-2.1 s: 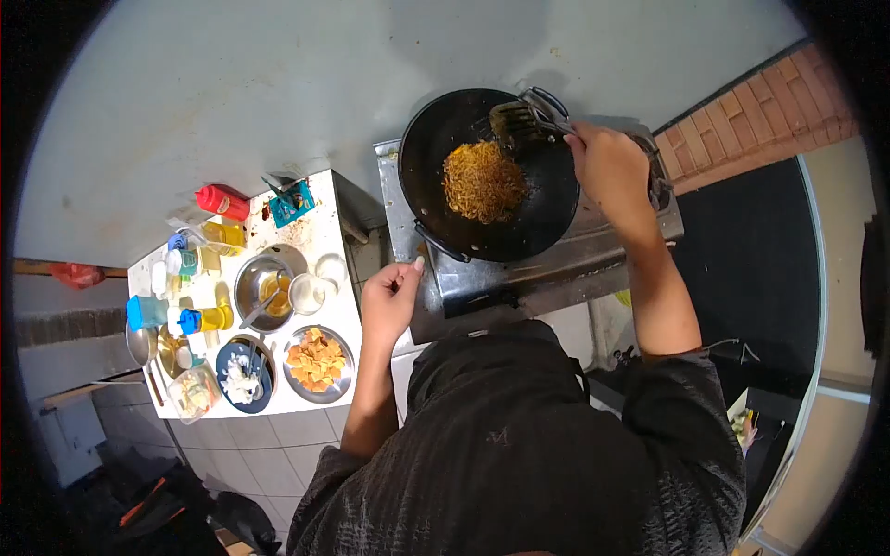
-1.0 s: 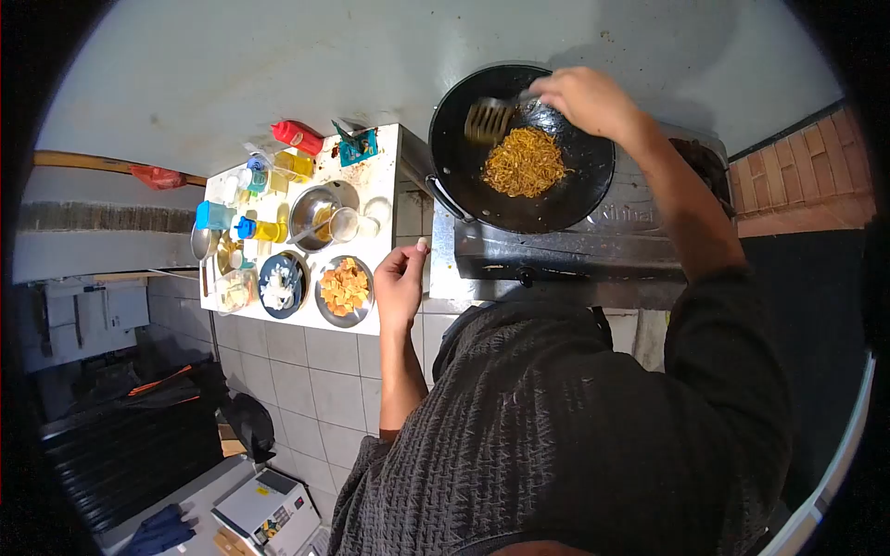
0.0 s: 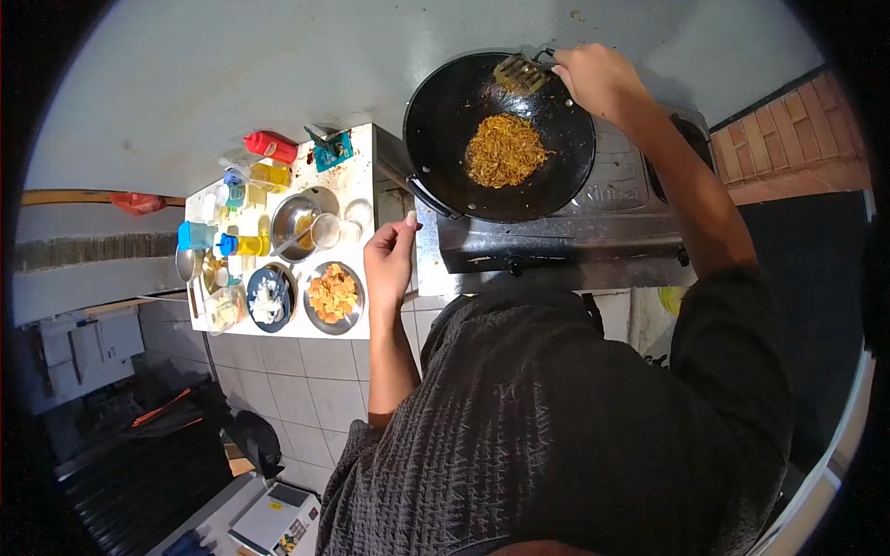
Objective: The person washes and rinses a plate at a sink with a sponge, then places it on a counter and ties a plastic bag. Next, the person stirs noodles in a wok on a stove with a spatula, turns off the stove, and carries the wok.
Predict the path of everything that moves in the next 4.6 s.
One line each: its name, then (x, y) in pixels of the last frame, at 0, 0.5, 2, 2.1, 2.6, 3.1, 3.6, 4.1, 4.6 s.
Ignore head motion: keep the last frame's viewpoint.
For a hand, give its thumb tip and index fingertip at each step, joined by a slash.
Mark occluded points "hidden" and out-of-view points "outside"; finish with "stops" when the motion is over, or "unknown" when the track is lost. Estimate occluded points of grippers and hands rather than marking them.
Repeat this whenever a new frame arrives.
slotted metal spatula: (538, 69) (516, 67) (525, 134) (517, 150) (547, 150) (555, 188) stops
left hand: (411, 218)/(418, 230) (405, 209)/(412, 224) (428, 203)/(432, 218) (430, 204)/(434, 219) (433, 206)/(436, 224) (485, 233)/(481, 250) (587, 341)/(567, 350) (650, 396)/(632, 395) (683, 397)/(665, 395)
right hand: (559, 72)/(558, 63) (529, 72)/(531, 65) (552, 163)/(555, 155) (547, 176)/(546, 162) (599, 204)/(588, 179) (617, 264)/(630, 241) (667, 449)/(686, 441) (677, 499)/(700, 500) (696, 495)/(707, 491)

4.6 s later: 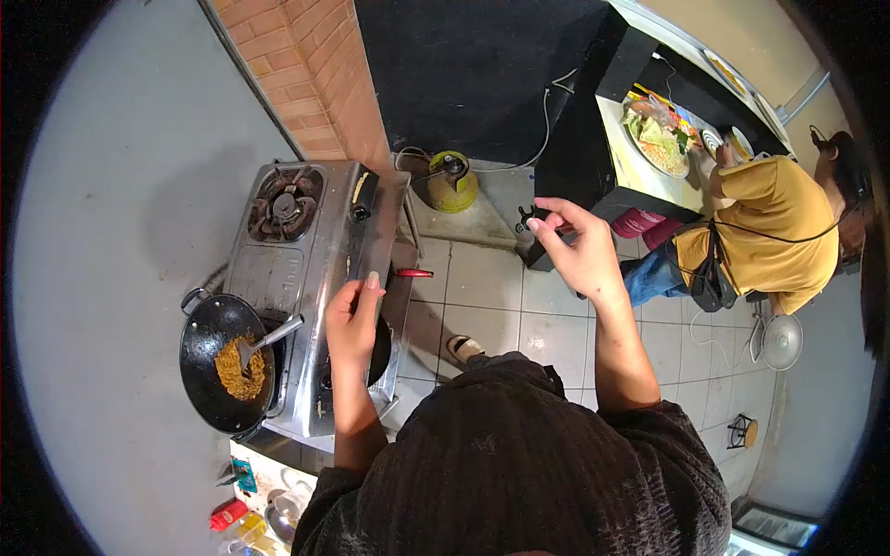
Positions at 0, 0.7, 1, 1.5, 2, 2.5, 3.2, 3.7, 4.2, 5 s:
slotted metal spatula: (261, 342) (261, 342) (261, 342) (261, 342) (261, 342) (261, 342) (261, 342) (261, 342) (223, 345) (244, 362)
left hand: (372, 279)/(380, 295) (319, 382)/(330, 393) (311, 446)/(326, 452) (356, 530)/(364, 528) outside outside outside (259, 484)/(272, 483) (242, 459)/(255, 458) (241, 440)/(254, 445)
right hand: (537, 226)/(540, 205) (453, 310)/(452, 291) (428, 357)/(423, 336) (434, 438)/(422, 420) (415, 525)/(407, 510) (394, 546)/(383, 531) (364, 503)/(358, 486) (290, 346)/(270, 319) (226, 337)/(226, 326) (226, 355)/(235, 340)

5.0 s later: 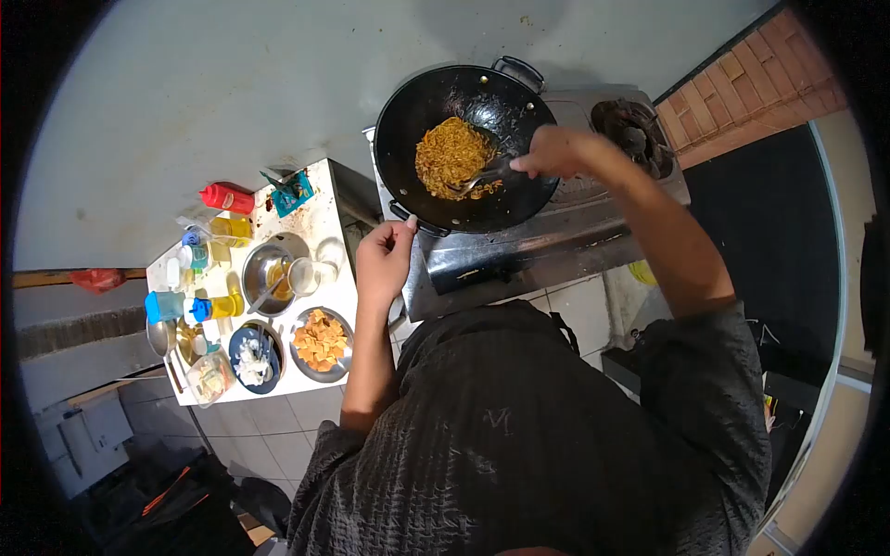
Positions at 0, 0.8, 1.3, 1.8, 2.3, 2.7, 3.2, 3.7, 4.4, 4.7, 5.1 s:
slotted metal spatula: (494, 172) (526, 102) (490, 109) (469, 118) (479, 118) (502, 124) (480, 120) (495, 98) (506, 120) (508, 97) (494, 99)
fried noodles: (455, 157) (456, 159) (463, 172) (469, 168) (464, 165) (466, 169) (460, 168) (465, 169) stops
left hand: (411, 222)/(409, 237) (410, 220)/(408, 239) (410, 218)/(408, 235) (403, 213)/(402, 228) (398, 209)/(397, 223) (398, 204)/(395, 224) stops
right hand: (522, 163)/(543, 168) (554, 110)/(557, 108) (518, 97)/(526, 91) (503, 100)/(502, 89) (521, 108)/(532, 105) (537, 133)/(545, 133) (516, 123)/(529, 118) (524, 94)/(531, 93) (535, 104)/(543, 101) (532, 95)/(540, 91) (530, 92)/(531, 86)

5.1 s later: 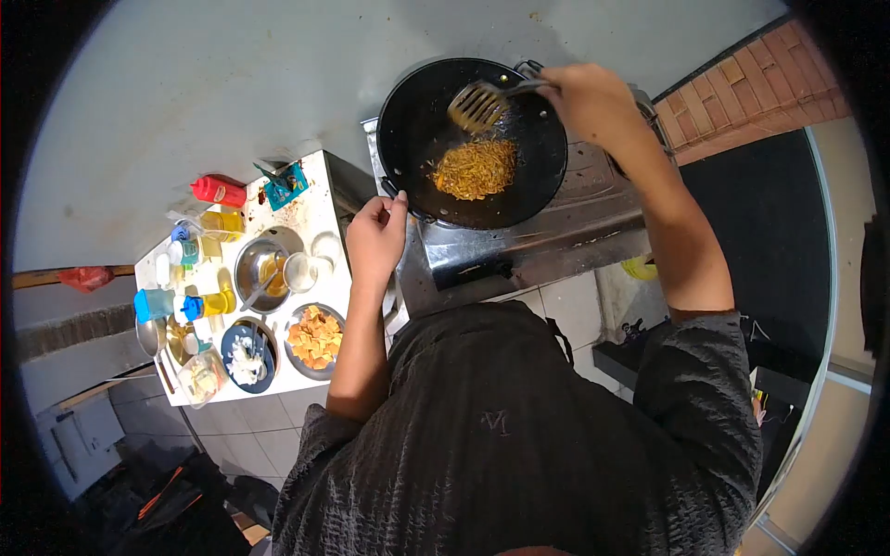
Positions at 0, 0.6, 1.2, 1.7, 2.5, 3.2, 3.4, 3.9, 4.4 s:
black wok: (471, 143) (472, 144) (472, 145) (474, 146) (474, 146) (476, 143) (473, 144) (446, 173) (368, 450)
slotted metal spatula: (505, 95) (548, 118) (528, 166) stops
left hand: (401, 196)/(397, 217) (402, 199)/(397, 218) (402, 209)/(398, 230) (436, 317)/(439, 331) (390, 338)/(394, 344) (405, 192)/(400, 214) (404, 193)/(400, 214) (359, 276)/(367, 288) (371, 550)/(383, 545)
right hand: (546, 91)/(548, 85) (574, 110)/(575, 106) (565, 208)/(576, 197) (507, 284)/(519, 275) (554, 281)/(559, 287) (552, 75)/(560, 78) (542, 75)/(553, 82) (530, 70)/(535, 78) (345, 387)/(362, 357)

